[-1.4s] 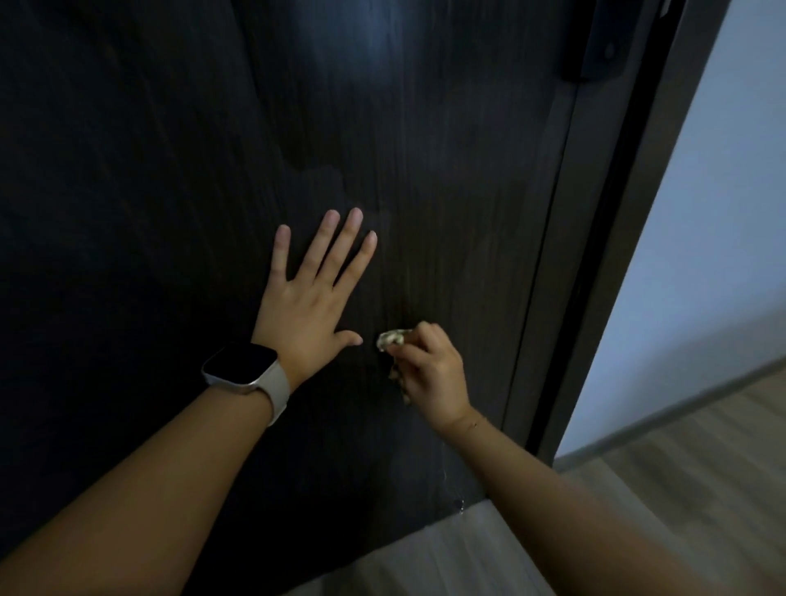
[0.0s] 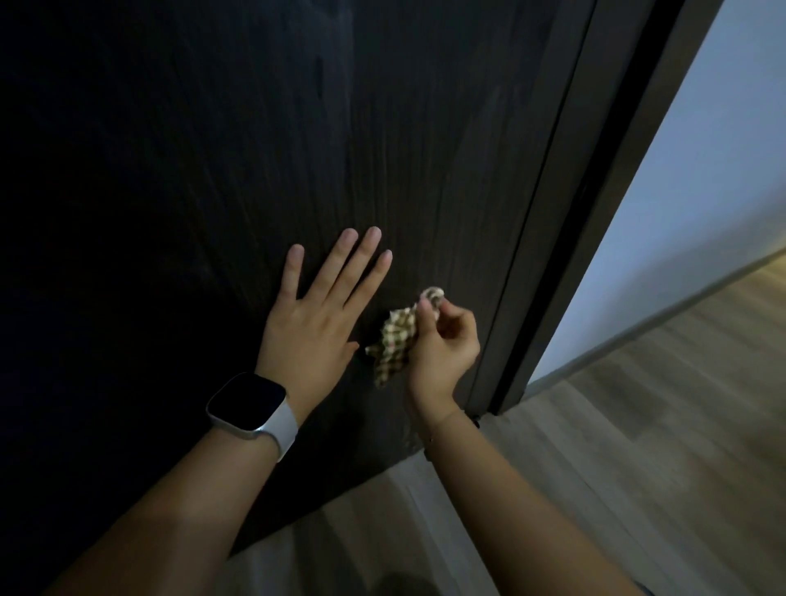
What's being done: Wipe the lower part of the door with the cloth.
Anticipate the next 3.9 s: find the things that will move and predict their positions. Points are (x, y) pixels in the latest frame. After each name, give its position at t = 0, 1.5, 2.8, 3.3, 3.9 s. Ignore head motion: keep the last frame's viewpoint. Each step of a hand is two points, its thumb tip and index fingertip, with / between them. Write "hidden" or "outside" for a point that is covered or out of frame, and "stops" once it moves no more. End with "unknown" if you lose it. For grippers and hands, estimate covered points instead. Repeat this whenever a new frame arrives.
checkered cloth: (395, 339) (400, 346) (423, 444) (400, 422) (394, 419)
left hand: (354, 337)/(379, 245) (352, 336)/(380, 246) (362, 383)/(386, 321) (364, 382)/(391, 325) (365, 382)/(392, 324)
right hand: (427, 307)/(434, 308) (426, 321)/(429, 322) (443, 430)/(449, 430) (418, 409)/(423, 407) (417, 409)/(421, 405)

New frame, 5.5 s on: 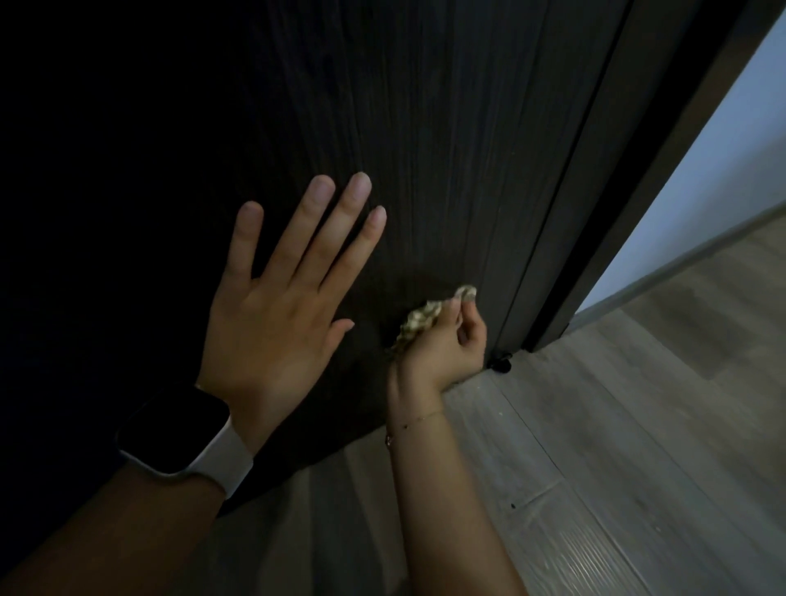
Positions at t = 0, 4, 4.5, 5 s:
checkered cloth: (422, 320) (559, 183) (570, 167) (582, 151)
left hand: (350, 311)/(373, 203) (395, 262)/(459, 133) (395, 266)/(455, 138) (399, 273)/(448, 131)
right hand: (451, 305)/(459, 297) (597, 162)/(612, 153) unknown

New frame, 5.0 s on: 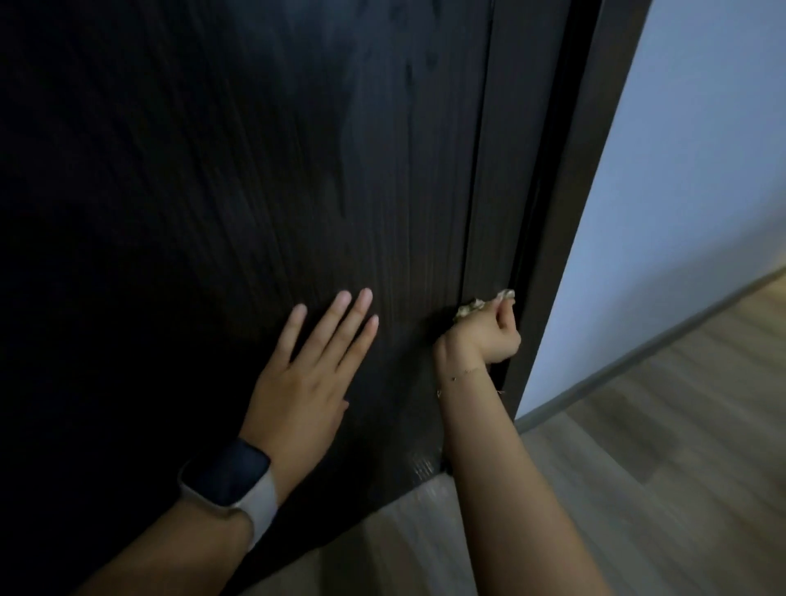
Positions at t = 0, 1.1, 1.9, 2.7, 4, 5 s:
checkered cloth: (474, 307) outside (489, 174) (438, 93) outside (475, 169)
left hand: (334, 401)/(363, 311) (355, 184)/outside (354, 183)/outside (300, 168)/outside (267, 194)/outside (308, 185)/outside
right hand: (496, 298)/(500, 296) outside (488, 189)/(474, 150) (464, 103)/(438, 64) outside (483, 179)/(464, 136)

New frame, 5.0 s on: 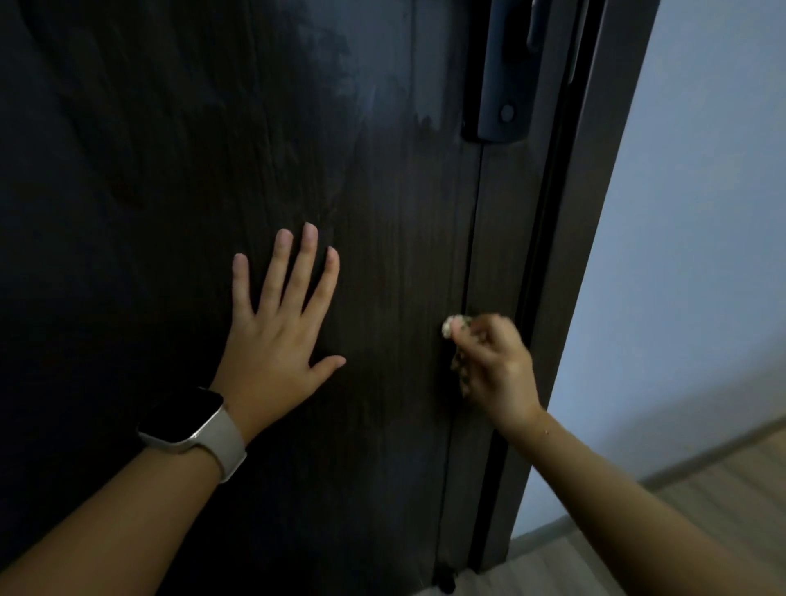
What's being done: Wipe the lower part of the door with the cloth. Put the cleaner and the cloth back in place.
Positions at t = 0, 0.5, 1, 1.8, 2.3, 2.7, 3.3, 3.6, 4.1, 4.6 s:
checkered cloth: (458, 347) (443, 289) (401, 407) (475, 318) (534, 225) (545, 62) outside (520, 243) outside outside
left hand: (336, 355)/(325, 244) (330, 356)/(324, 245) (334, 353)/(329, 246) (355, 302)/(361, 208) (419, 229)/(393, 93) (418, 230)/(391, 98) (417, 232)/(390, 101) (402, 247)/(396, 125) (93, 588)/(107, 494) outside
right hand: (466, 351)/(450, 327) (460, 263)/(447, 239) (413, 417)/(394, 392) (485, 295)/(470, 283) (553, 187)/(548, 163) outside outside (523, 185)/(531, 220) (239, 525)/(203, 504) outside

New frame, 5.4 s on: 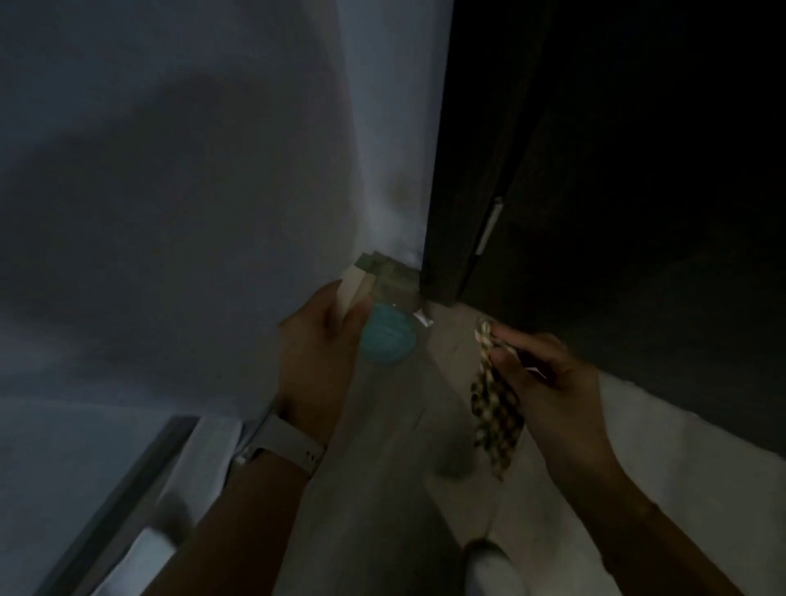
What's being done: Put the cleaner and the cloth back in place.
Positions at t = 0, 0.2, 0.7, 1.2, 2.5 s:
checkered cloth: (495, 403) (628, 503) hidden hidden hidden
spray bottle of blue cleaner: (378, 320) (340, 380) hidden hidden hidden
left hand: (363, 296)/(366, 294) (316, 315)/(307, 337) unknown
right hand: (500, 351)/(494, 330) (623, 379)/(618, 343) unknown

